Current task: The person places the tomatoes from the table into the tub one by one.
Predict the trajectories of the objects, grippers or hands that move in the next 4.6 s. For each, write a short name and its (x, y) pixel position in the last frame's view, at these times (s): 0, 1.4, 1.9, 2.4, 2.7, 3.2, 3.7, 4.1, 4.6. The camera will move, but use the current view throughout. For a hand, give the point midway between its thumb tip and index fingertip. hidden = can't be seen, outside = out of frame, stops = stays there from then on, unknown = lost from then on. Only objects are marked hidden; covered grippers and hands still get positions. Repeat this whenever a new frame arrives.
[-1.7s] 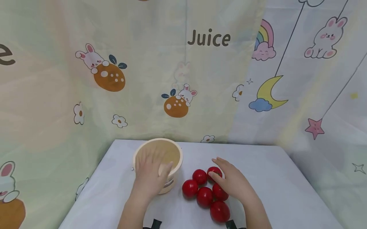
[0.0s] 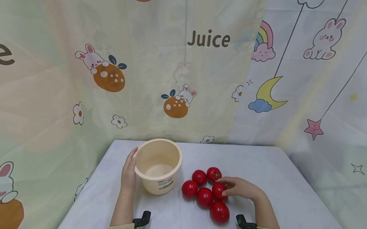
red tomato: (220, 191) (224, 179) (217, 165) (200, 153) (189, 149) (174, 147) (163, 147) (157, 151) (149, 159)
right hand: (221, 190) (227, 176) (220, 162) (204, 150) (193, 146) (177, 144) (165, 144) (158, 149) (149, 157)

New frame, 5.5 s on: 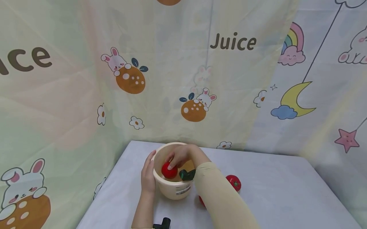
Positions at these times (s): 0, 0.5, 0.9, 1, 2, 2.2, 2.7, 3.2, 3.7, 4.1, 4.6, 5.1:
right hand: (167, 168) (166, 163) (163, 156) (164, 156) (189, 152) (196, 153) (213, 158) (225, 162) (232, 168) (233, 174) (232, 178) (232, 181)

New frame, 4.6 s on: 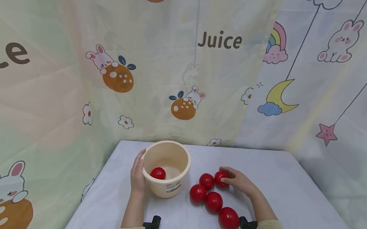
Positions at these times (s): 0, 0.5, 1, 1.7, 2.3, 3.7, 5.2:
red tomato: (222, 179) (223, 180) (222, 179) (223, 177) (224, 168) (215, 141) (178, 137)
right hand: (221, 174) (222, 177) (222, 177) (224, 173) (225, 164) (216, 139) (177, 135)

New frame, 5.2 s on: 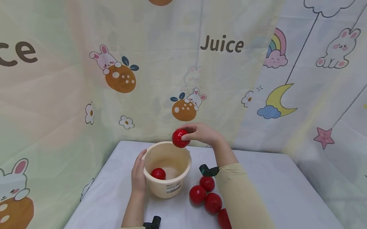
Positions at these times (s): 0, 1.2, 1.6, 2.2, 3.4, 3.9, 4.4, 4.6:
red tomato: (181, 138) (164, 153) (163, 158) (162, 162) (177, 173) stops
right hand: (179, 136) (162, 151) (160, 156) (159, 160) (159, 151) (169, 147) (187, 147) (195, 149)

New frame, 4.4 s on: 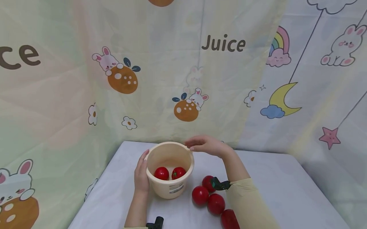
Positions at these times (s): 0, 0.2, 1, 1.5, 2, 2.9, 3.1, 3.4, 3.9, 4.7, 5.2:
red tomato: (229, 220) (229, 220) (229, 220) (229, 220) (229, 220) (229, 220) (232, 220) (232, 220) (233, 220) (237, 206) (234, 188)
right hand: (188, 147) (197, 149) (218, 168) (225, 192) (227, 202) (232, 212) (233, 216) (234, 218) (234, 217) (238, 202) (236, 185)

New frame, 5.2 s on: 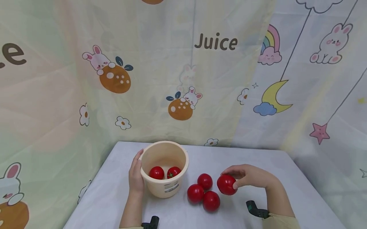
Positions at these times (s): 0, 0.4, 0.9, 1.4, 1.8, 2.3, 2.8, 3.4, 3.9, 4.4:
red tomato: (227, 184) (222, 173) (216, 164) (207, 155) (198, 149) (185, 149) (172, 151) (163, 156) (160, 161) (159, 164)
right hand: (230, 182) (225, 171) (217, 162) (208, 153) (198, 146) (185, 146) (173, 148) (163, 153) (159, 159) (158, 162)

